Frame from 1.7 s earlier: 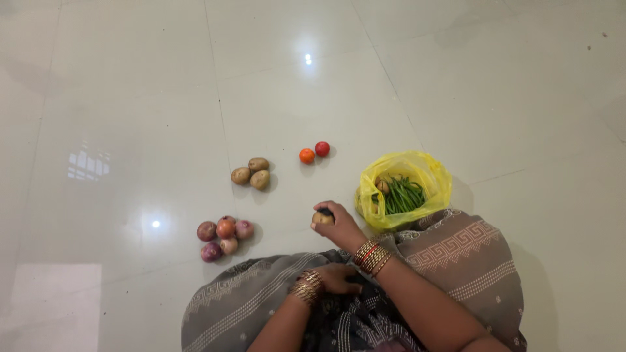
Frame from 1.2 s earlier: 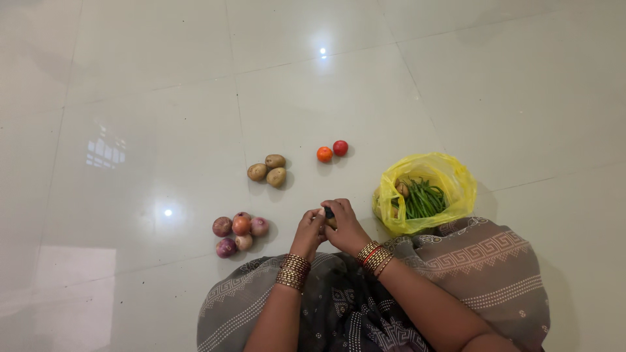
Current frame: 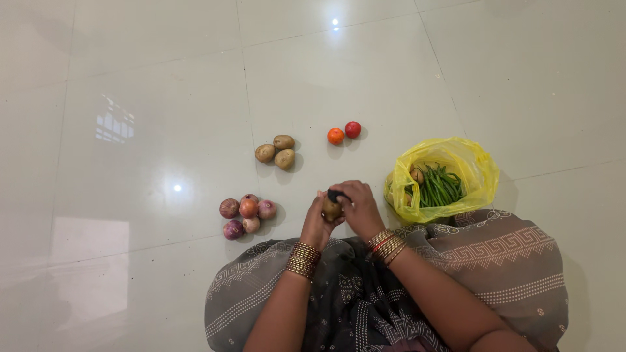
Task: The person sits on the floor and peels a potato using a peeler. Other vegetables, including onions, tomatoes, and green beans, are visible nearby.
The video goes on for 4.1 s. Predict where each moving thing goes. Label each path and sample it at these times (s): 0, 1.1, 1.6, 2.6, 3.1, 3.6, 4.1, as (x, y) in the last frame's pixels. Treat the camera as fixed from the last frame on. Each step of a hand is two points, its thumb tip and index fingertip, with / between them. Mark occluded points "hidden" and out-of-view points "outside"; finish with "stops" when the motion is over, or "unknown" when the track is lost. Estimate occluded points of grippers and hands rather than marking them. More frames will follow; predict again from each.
light brown potato: (332, 208) (317, 200) (324, 206) (323, 203) (320, 198) (327, 209) (331, 209)
small black peeling tool: (335, 196) (320, 206) (332, 199) (325, 205) (322, 207) (334, 200) (338, 196)
left hand: (319, 192)/(335, 193) (305, 191)/(317, 192) (313, 192)/(325, 193) (314, 193)/(331, 194) (306, 191)/(324, 192) (315, 194)/(333, 194) (322, 192)/(336, 197)
right hand: (341, 200)/(334, 189) (328, 216)/(319, 205) (334, 204)/(330, 192) (331, 210)/(325, 197) (326, 218)/(319, 206) (334, 205)/(331, 191) (339, 199)/(335, 188)

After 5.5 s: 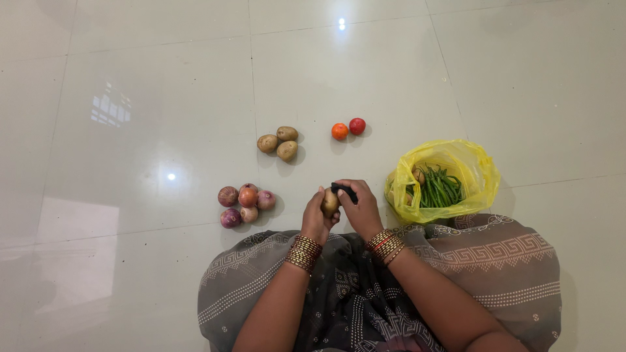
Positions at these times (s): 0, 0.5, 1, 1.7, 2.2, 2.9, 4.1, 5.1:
light brown potato: (330, 202) (326, 206) (322, 192) (323, 193) (316, 199) (313, 198) (320, 210) (323, 209)
small black peeling tool: (341, 190) (332, 196) (325, 200) (325, 201) (322, 206) (318, 205) (328, 201) (328, 204)
left hand: (320, 187)/(333, 195) (318, 186)/(331, 194) (310, 187)/(327, 191) (312, 188)/(326, 190) (305, 193)/(318, 194) (299, 193)/(314, 194) (309, 194)/(323, 196) (313, 196)/(327, 197)
right hand: (341, 192)/(338, 181) (333, 202)/(330, 188) (328, 209)/(322, 195) (329, 211)/(324, 198) (328, 214)/(324, 199) (326, 216)/(319, 204) (333, 208)/(329, 193) (332, 209)/(328, 196)

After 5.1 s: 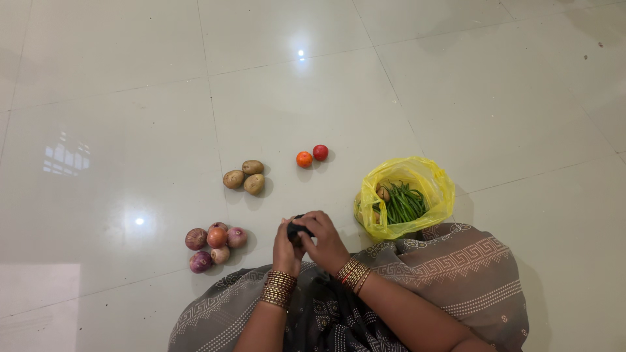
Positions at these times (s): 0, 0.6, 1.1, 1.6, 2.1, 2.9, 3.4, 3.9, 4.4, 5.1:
light brown potato: (295, 234) (289, 222) (301, 235) (296, 236) (287, 223) (305, 238) (324, 243) (320, 235) (315, 236) (316, 239)
small black peeling tool: (297, 230) (292, 228) (302, 224) (296, 223) (290, 226) (302, 229) (326, 234) (327, 228) (321, 230) (317, 231)
left hand: (284, 222)/(298, 222) (276, 220)/(293, 218) (287, 224)/(304, 222) (280, 222)/(301, 223) (273, 225)/(294, 218) (289, 226)/(311, 229) (311, 226)/(334, 235) (309, 225)/(326, 227) (300, 225)/(324, 226) (300, 224)/(324, 226)
right hand: (303, 234)/(297, 221) (299, 239)/(291, 227) (307, 228)/(301, 217) (304, 230)/(297, 217) (297, 237)/(288, 227) (312, 231)/(302, 225) (335, 232)/(327, 229) (330, 239)/(331, 231) (329, 236)/(323, 223) (323, 240)/(318, 228)

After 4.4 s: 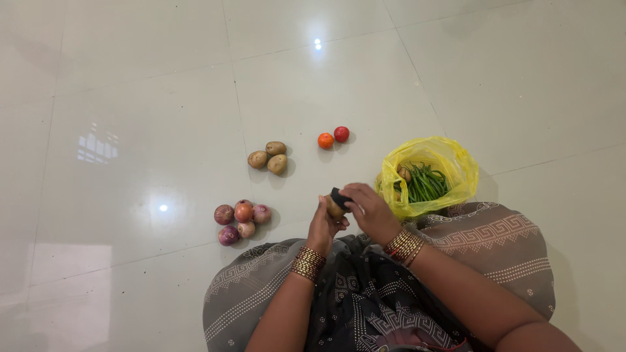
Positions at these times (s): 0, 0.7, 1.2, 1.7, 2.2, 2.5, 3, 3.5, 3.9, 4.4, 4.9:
small black peeling tool: (340, 198) (337, 199) (333, 205) (342, 200) (346, 196) (345, 199) (347, 200) (339, 207) (352, 198) (335, 209) (335, 211)
left hand: (319, 196)/(343, 199) (319, 195)/(342, 198) (311, 195)/(335, 194) (316, 195)/(337, 196) (333, 200)/(345, 196) (328, 197)/(332, 197) (333, 200)/(335, 195) (324, 200)/(334, 192) (331, 201)/(344, 199) (324, 199)/(338, 201) (311, 198)/(326, 199)
right hand: (348, 204)/(343, 191) (343, 208)/(338, 196) (339, 217)/(333, 204) (343, 207)/(341, 193) (348, 198)/(344, 185) (345, 202)/(344, 189) (351, 198)/(344, 188) (342, 213)/(337, 201) (353, 199)/(349, 190) (342, 214)/(336, 201) (340, 219)/(335, 209)

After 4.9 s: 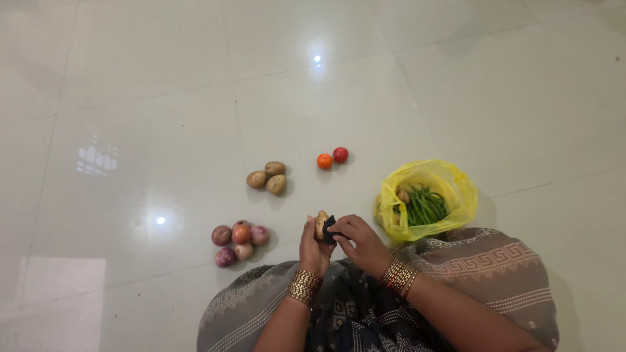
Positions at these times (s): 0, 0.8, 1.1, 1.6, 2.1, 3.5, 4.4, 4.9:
light brown potato: (322, 224) (326, 230) (325, 226) (323, 220) (333, 229) (332, 231) (321, 222) (335, 231)
small black peeling tool: (331, 231) (336, 225) (328, 227) (329, 226) (341, 218) (340, 220) (330, 224) (336, 218)
left hand: (307, 217)/(323, 217) (312, 220)/(332, 220) (320, 217)/(341, 222) (309, 213)/(331, 216) (320, 213)/(340, 222) (319, 214)/(334, 219) (306, 211)/(326, 212) (322, 216)/(340, 224)
right hand: (336, 239)/(330, 229) (340, 227)/(335, 218) (335, 238)/(327, 227) (335, 236)/(328, 224) (343, 219)/(337, 209) (343, 222)/(340, 212) (336, 230)/(333, 217) (341, 222)/(336, 210)

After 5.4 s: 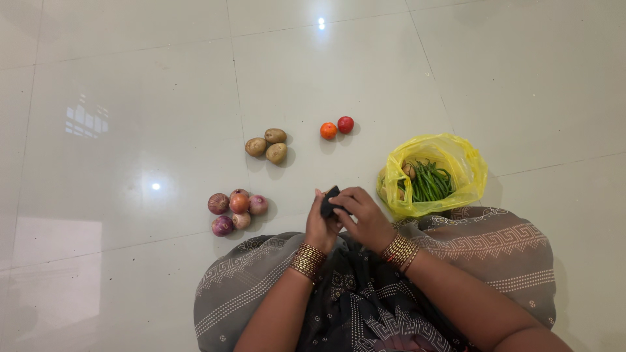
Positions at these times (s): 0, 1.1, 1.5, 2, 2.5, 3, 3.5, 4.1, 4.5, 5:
right hand: (338, 212)/(333, 200) (344, 206)/(339, 194) (342, 211)/(336, 199) (339, 214)/(334, 202) (345, 204)/(342, 193) (350, 201)/(341, 192) (344, 215)/(334, 196) (343, 216)/(339, 201) (343, 216)/(340, 200) (347, 206)/(341, 191)

